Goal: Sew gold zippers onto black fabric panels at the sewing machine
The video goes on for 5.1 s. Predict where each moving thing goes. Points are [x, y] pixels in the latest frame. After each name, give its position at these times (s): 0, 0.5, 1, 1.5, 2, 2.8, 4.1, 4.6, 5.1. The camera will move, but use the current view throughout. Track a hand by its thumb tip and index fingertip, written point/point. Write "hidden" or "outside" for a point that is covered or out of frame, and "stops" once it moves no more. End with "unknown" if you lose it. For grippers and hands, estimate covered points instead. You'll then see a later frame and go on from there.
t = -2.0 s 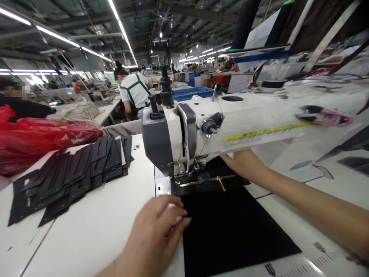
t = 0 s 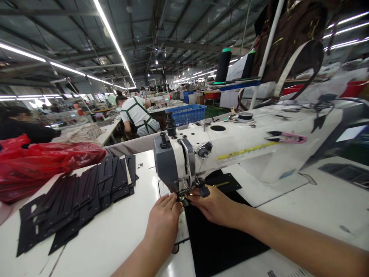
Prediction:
black fabric panel with gold zipper and leather trim: [219, 228] [218, 227] [215, 223] [206, 235] [211, 250] [210, 227] [213, 210] [219, 226] [226, 221]
left hand: [181, 205]/[183, 206] [179, 204]/[182, 204] [179, 204]/[183, 206] [176, 219]/[182, 217] [176, 243]/[182, 225] [183, 218]/[184, 222] [180, 208]/[187, 209] [178, 207]/[181, 212] [183, 216]/[187, 218]
right hand: [194, 201]/[188, 204] [194, 200]/[189, 204] [193, 201]/[186, 203] [205, 226]/[200, 201] outside/[216, 273] unknown

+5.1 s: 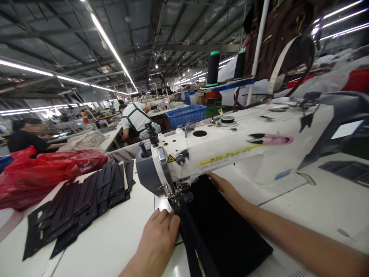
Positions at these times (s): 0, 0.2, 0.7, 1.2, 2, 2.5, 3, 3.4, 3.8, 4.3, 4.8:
black fabric panel with gold zipper and leather trim: [216, 227] [209, 233] [221, 238] [217, 241] [218, 243] [228, 245] [223, 254] [224, 255] [218, 255] [217, 250] [209, 239]
left hand: [173, 222]/[178, 224] [169, 217]/[173, 219] [175, 223]/[180, 226] [176, 224]/[180, 224] [174, 232]/[180, 229] [175, 227]/[179, 229] [177, 227]/[179, 230] [176, 227]/[180, 228] [170, 227]/[178, 215] [172, 223]/[184, 218] [169, 233]/[181, 213]

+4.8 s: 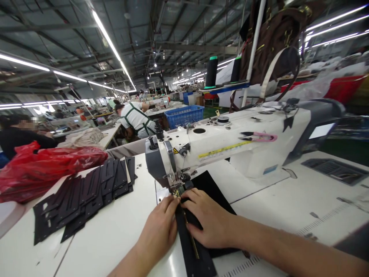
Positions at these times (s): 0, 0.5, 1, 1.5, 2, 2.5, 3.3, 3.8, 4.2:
black fabric panel with gold zipper and leather trim: [205, 219] [207, 211] [205, 208] [204, 200] [201, 205] [203, 199] [194, 197] [195, 193] [192, 196]
left hand: [171, 216]/[181, 199] [173, 217]/[183, 207] [178, 225]/[184, 218] [177, 211]/[182, 208] [179, 230]/[187, 220] [180, 229]/[187, 223] [177, 212]/[183, 206] [172, 208]/[181, 204] [171, 211]/[181, 205]
right hand: [188, 221]/[180, 209] [188, 212]/[180, 212] [191, 224]/[179, 209] [187, 210]/[177, 199] [200, 254]/[187, 238] [191, 212]/[181, 201] [184, 198]/[178, 194] [184, 191]/[184, 186] [184, 192]/[184, 190]

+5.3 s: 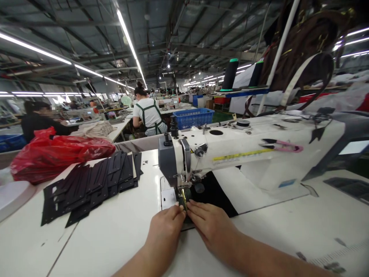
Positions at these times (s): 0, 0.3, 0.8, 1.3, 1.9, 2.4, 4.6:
black fabric panel with gold zipper and leather trim: [205, 196] [206, 193] [207, 188] [203, 193] [204, 189] [202, 190] [218, 214]
left hand: [180, 218]/[186, 218] [183, 213]/[188, 212] [179, 206]/[184, 205] [180, 210]/[185, 208] [180, 203]/[184, 203] [179, 200]/[181, 202] [209, 248]/[221, 242]
right hand: [196, 221]/[184, 213] [194, 216]/[184, 210] [190, 206]/[183, 203] [194, 205]/[186, 201] [193, 198]/[186, 200] [191, 197]/[186, 199] unknown

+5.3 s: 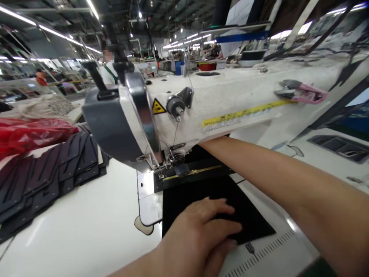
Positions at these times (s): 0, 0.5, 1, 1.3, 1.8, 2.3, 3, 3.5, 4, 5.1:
black fabric panel with gold zipper and leather trim: [208, 194] [198, 204] [200, 209] [200, 210] [199, 207] [199, 201] [199, 200] [225, 192] [252, 261] hidden
left hand: [228, 240]/[239, 228] [155, 196]/[162, 191] [154, 196]/[163, 191] [154, 196]/[163, 192] [152, 193]/[162, 189] [152, 187]/[160, 186] [153, 188]/[161, 187] [147, 209]/[153, 191] [189, 247]/[192, 231] unknown

